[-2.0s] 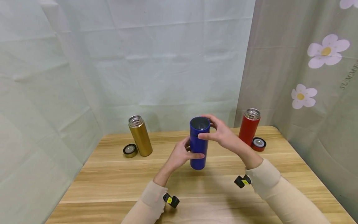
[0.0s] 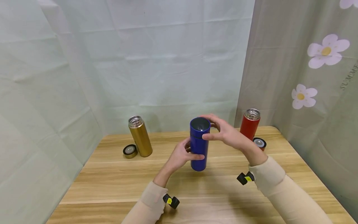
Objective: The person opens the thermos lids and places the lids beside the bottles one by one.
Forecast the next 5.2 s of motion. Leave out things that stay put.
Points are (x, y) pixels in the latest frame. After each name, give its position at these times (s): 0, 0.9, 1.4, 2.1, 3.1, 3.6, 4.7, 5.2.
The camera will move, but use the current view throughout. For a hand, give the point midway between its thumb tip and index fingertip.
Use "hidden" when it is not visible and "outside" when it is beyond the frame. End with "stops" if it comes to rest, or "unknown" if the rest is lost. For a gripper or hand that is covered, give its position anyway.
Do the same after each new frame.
blue thermos bottle: hidden (200, 151) (200, 150) (196, 143) (195, 143) (196, 142) (212, 139) (229, 142)
blue thermos lid: (200, 126) (202, 126) (204, 121) (213, 119) (217, 123) (217, 125) (242, 137) (258, 143)
right hand: (194, 127) (193, 127) (198, 121) (207, 117) (212, 120) (212, 124) (239, 137) (254, 142)

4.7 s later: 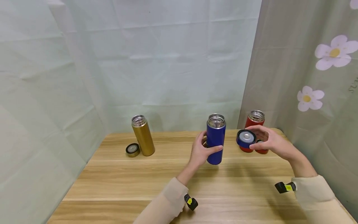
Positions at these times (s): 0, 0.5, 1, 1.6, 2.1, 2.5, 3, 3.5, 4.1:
blue thermos bottle: (215, 139) (233, 143) (247, 144) (255, 145) (260, 145) stops
blue thermos lid: (246, 139) (262, 145) (269, 152) (273, 158) stops
left hand: (211, 138) (228, 141) (242, 143) (250, 144) (254, 143) (251, 146) (247, 147) (237, 137) (222, 131)
right hand: (242, 138) (258, 144) (266, 151) (270, 160) (270, 160) (268, 160) (270, 157) (278, 138) (285, 124)

